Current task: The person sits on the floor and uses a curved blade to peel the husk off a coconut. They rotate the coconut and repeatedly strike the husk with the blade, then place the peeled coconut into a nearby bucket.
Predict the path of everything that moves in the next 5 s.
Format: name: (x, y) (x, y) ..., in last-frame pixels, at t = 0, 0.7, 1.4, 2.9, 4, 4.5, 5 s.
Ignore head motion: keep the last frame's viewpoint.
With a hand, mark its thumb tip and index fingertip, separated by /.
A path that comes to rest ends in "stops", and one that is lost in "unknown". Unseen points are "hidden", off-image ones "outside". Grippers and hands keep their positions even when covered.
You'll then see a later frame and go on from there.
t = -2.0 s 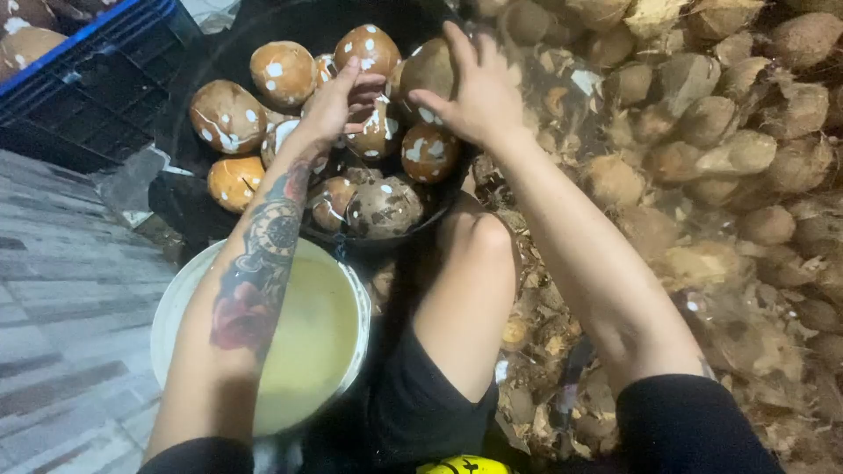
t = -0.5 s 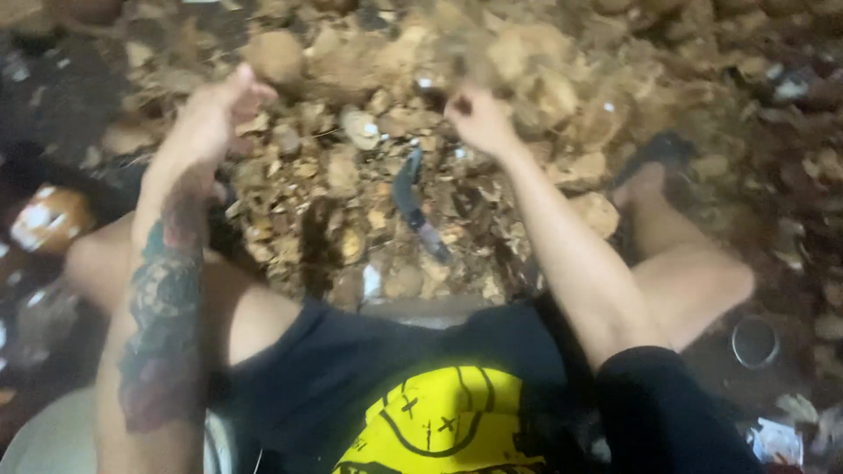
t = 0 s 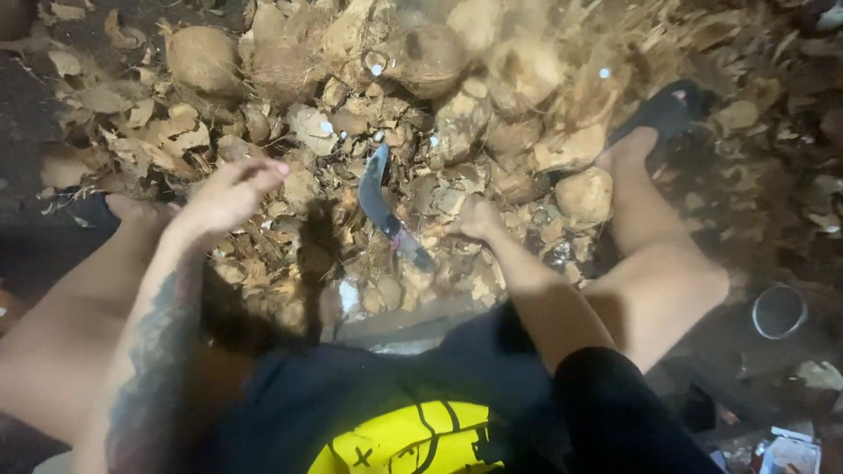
brown coconut with fibrous husk: (461, 195) (465, 191) (346, 236) (377, 280) (298, 202) (314, 219) (315, 222)
curved steel blade: (378, 204) (378, 204) (378, 204) (378, 204) (393, 213) (399, 266) (407, 241)
left hand: (290, 166)/(288, 172) (276, 190)/(280, 177) (309, 199)/(354, 225) (364, 247)/(386, 237) (247, 184)/(296, 170) (252, 201)/(306, 188) (267, 206)/(302, 192)
right hand: (443, 240)/(467, 222) (440, 222)/(476, 192) (411, 230)/(412, 217) (587, 139)/(583, 141) (400, 258)/(411, 246) (426, 302)/(439, 287) (432, 275)/(451, 256)

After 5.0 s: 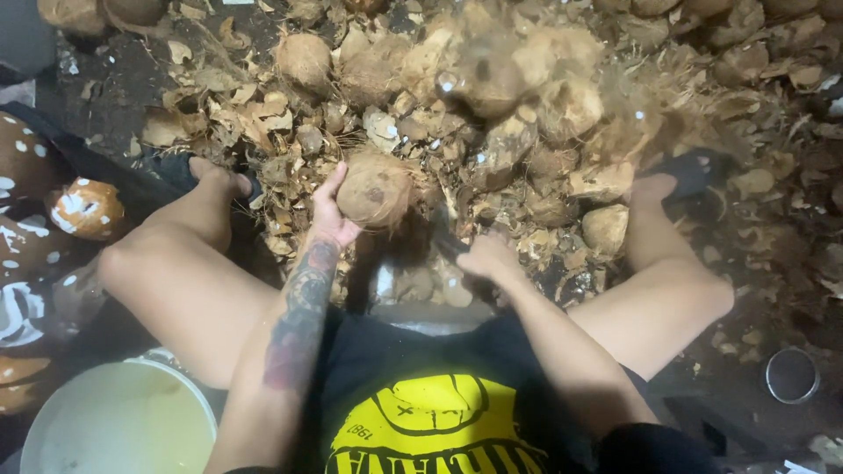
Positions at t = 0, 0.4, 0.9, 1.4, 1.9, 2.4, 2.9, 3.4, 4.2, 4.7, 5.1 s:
brown coconut with fibrous husk: (374, 190) (385, 204) (386, 209) (385, 213) (383, 207) (386, 214) (367, 194) (375, 203) (379, 214) (377, 195) (366, 194)
curved steel blade: (444, 230) (523, 168) (467, 201) (467, 225) (492, 184) (462, 209) (491, 231) (476, 235) (678, 249) (458, 213) (620, 97)
left hand: (343, 162)/(369, 161) (355, 181)/(380, 182) (362, 179)/(384, 186) (363, 184)/(380, 189) (349, 174)/(376, 173) (365, 179)/(386, 181) (332, 152)/(368, 156) (342, 181)/(367, 192) (359, 184)/(377, 189) (348, 170)/(377, 164) (330, 172)/(365, 163)
right hand: (461, 266)/(479, 255) (506, 319)/(492, 291) (452, 286)/(436, 308) (465, 281)/(447, 315) (482, 258)/(457, 288) (453, 270)/(447, 299) (460, 259)/(457, 319) (449, 269)/(440, 295) (532, 371)/(477, 326) (419, 261)/(414, 293) (520, 225)/(463, 261)

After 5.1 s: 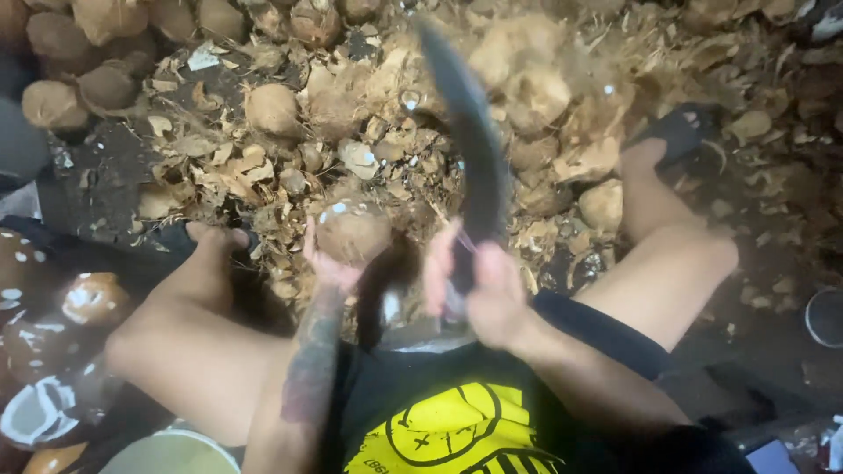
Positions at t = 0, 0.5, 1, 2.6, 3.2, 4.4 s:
brown coconut with fibrous husk: (352, 230) (361, 242) (368, 240) (372, 235) (359, 228) (376, 235)
curved steel blade: (479, 165) (441, 249) (428, 264) (417, 252) (470, 241) (428, 292)
left hand: (312, 218)/(345, 201) (318, 221)/(353, 218) (341, 212)/(358, 213) (341, 219)/(355, 214) (332, 206)/(351, 200) (360, 226)/(371, 200)
right hand: (487, 246)/(443, 288) (445, 259)/(456, 316) (433, 282)/(440, 336) (419, 281)/(422, 305) (475, 362)/(443, 361) (422, 291)/(422, 359)

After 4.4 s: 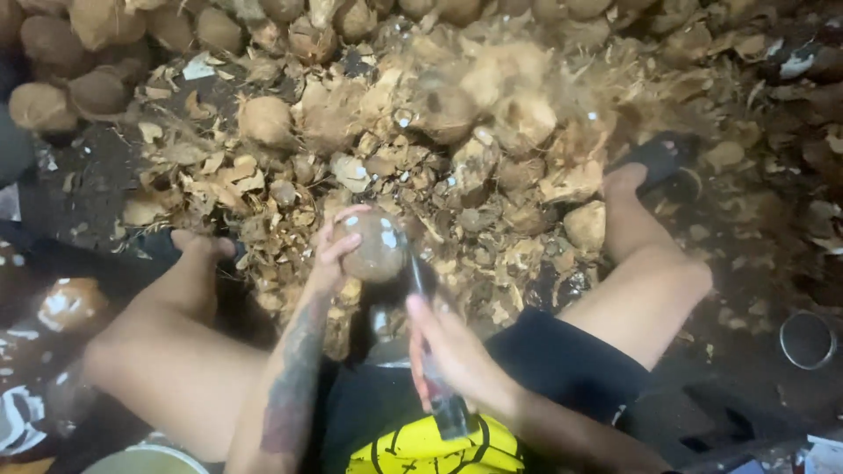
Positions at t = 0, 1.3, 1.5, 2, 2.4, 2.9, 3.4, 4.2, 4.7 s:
brown coconut with fibrous husk: (373, 245) (360, 250) (359, 241) (357, 246) (355, 241) (357, 239) (350, 230) (356, 251) (364, 254)
curved steel blade: (424, 303) (462, 221) (411, 260) (443, 233) (471, 210) (445, 229) (442, 257) (544, 248) (451, 213)
left hand: (358, 235)/(368, 210) (342, 226)/(354, 225) (338, 227)/(348, 226) (334, 227)/(348, 227) (330, 219)/(348, 217) (333, 222)/(351, 213) (301, 210)/(334, 198) (335, 230)/(351, 229) (344, 225)/(361, 227)
right hand: (418, 302)/(415, 371) (440, 314)/(444, 328) (428, 319)/(425, 325) (437, 329)/(443, 318) (434, 307)/(437, 303) (425, 297)/(430, 304) (436, 294)/(438, 304) (431, 309)/(435, 322) (425, 303)/(433, 307)

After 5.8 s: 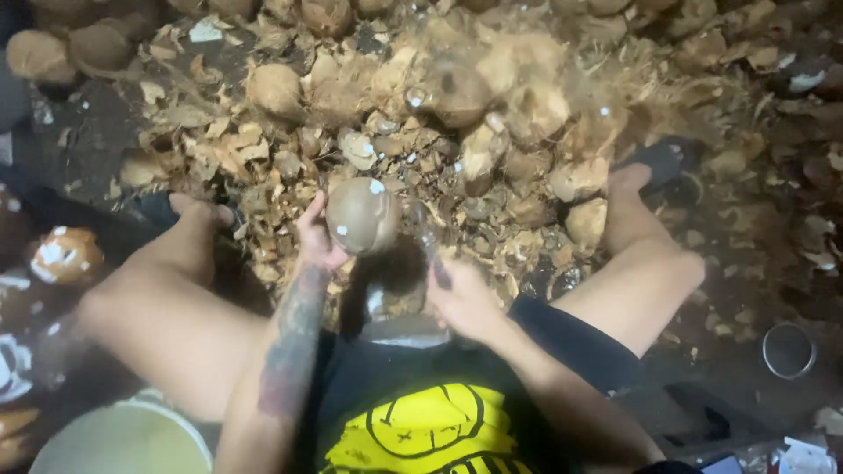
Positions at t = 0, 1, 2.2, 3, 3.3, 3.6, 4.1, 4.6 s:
curved steel blade: (428, 240) (404, 252) (413, 264) (415, 250) (408, 255) (402, 259) (498, 213) (432, 230)
left hand: (328, 184)/(358, 178) (342, 196)/(357, 199) (345, 199)/(358, 202) (328, 195)/(350, 193) (336, 207)/(347, 206) (344, 198)/(361, 202) (326, 199)/(349, 198) (345, 198)/(359, 199)
right hand: (423, 279)/(426, 294) (417, 302)/(418, 286) (418, 306)/(425, 304) (419, 298)/(419, 312) (412, 300)/(414, 289) (405, 311)/(414, 308) (415, 316)/(420, 311) (421, 285)/(423, 284)

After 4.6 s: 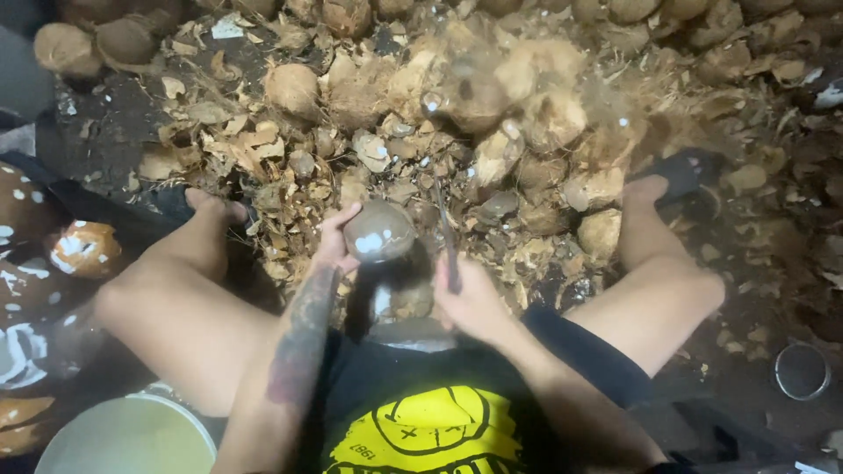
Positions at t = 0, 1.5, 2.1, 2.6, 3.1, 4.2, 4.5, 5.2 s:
brown coconut with fibrous husk: (379, 232) (375, 224) (368, 221) (371, 221) (378, 228) (76, 143) outside (58, 292)
curved steel blade: (447, 237) (426, 229) (406, 245) (443, 224) (453, 264) (420, 283) stops
left hand: (360, 202)/(374, 203) (366, 203)/(363, 197) (343, 195)/(360, 200) (349, 193)/(363, 196) (369, 199)/(370, 204) outside/(32, 132) outside outside/(44, 254)
right hand: (433, 292)/(435, 291) (430, 302)/(430, 290) (415, 307)/(420, 269) (429, 266)/(445, 254) (441, 273)/(453, 270) (48, 179)/(56, 88) outside (52, 224)/(59, 224)

